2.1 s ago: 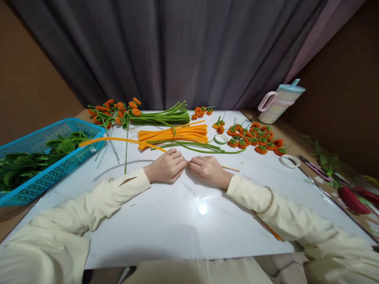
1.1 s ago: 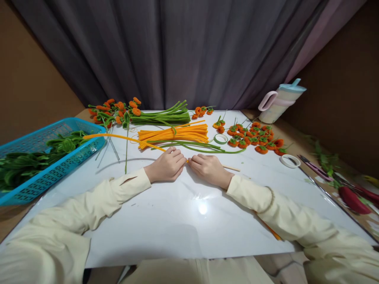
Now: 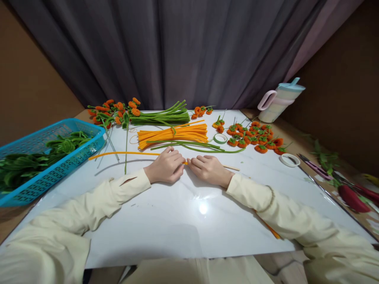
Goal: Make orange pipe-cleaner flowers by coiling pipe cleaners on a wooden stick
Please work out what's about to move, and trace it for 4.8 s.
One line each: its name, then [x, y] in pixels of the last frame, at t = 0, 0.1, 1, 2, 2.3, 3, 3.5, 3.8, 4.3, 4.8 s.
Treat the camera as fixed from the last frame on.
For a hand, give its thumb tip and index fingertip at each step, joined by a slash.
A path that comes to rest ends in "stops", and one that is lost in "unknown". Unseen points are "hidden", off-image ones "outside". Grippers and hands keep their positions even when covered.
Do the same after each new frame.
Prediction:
orange pipe cleaner: [136, 153] [136, 151] [139, 155] [140, 158] [139, 159] [140, 161] [140, 161] [138, 167] [140, 167] [145, 163]
orange pipe cleaner: [265, 223] [265, 223] [265, 223] [265, 223] [265, 223] [265, 223] [265, 223] [265, 223] [241, 183] [237, 181]
right hand: [191, 165]/[189, 162] [191, 165]/[189, 162] [191, 165]/[188, 162] [191, 165]/[189, 162] [191, 165]/[190, 162] [191, 165]/[190, 162] [192, 166]/[191, 165] [190, 164]/[190, 165] [199, 165]/[197, 168] [199, 166]/[194, 167]

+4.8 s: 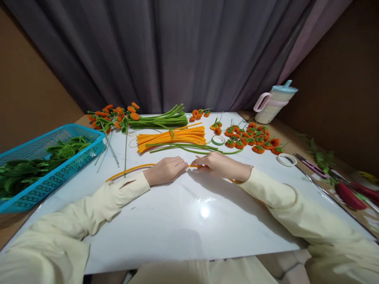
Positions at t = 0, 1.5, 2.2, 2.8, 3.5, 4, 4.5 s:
orange pipe cleaner: [144, 166] [152, 158] [152, 162] [152, 165] stops
orange pipe cleaner: [235, 181] [228, 161] [233, 172] [238, 178] [239, 177] [237, 177] [238, 167]
left hand: [187, 170]/[185, 170] [185, 173]/[190, 172] [187, 174]/[191, 173] [189, 174]/[192, 174] [184, 173]/[192, 173] [188, 178]/[190, 177] [186, 177]/[185, 178]
right hand: [198, 168]/[193, 169] [194, 175]/[195, 178] [195, 175]/[196, 177] [192, 176]/[195, 179] [194, 175]/[196, 181] [197, 177]/[197, 182] [197, 177]/[197, 177]

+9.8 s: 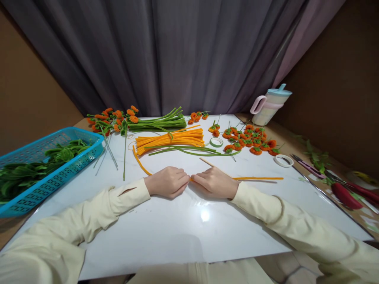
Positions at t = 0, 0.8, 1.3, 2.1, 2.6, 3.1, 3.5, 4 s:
orange pipe cleaner: [240, 178] [248, 184] [247, 184] [239, 181] stops
left hand: [188, 184]/[184, 185] [187, 185]/[182, 186] [185, 186]/[182, 187] [186, 186]/[183, 187] [184, 185]/[189, 186] [185, 186]/[188, 186] [184, 183]/[190, 184] [184, 183]/[191, 182]
right hand: [194, 182]/[198, 184] [195, 184]/[198, 186] [191, 185]/[196, 187] [192, 186]/[197, 190] [192, 187]/[201, 193] [193, 188]/[200, 193] [193, 185]/[203, 190] [193, 184]/[203, 188]

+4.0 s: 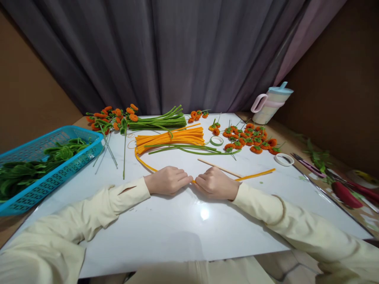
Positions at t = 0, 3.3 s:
orange pipe cleaner: [149, 168] [241, 157]
orange pipe cleaner: [239, 179] [303, 78]
left hand: [185, 181]/[192, 181] [195, 182]/[191, 181]
right hand: [193, 183]/[203, 186] [279, 137]/[267, 113]

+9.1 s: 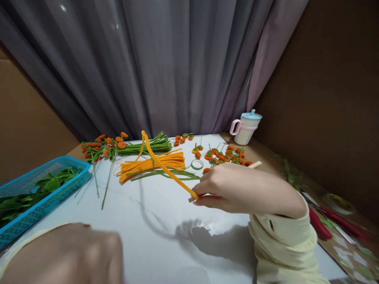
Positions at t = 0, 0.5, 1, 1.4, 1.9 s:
wooden stick: [225, 181] [224, 181] [222, 180] [219, 179] [217, 180]
right hand: [200, 202]/[204, 203] [198, 201]/[205, 204] [196, 199]/[204, 202] [193, 197]/[204, 201] [192, 198]/[201, 201]

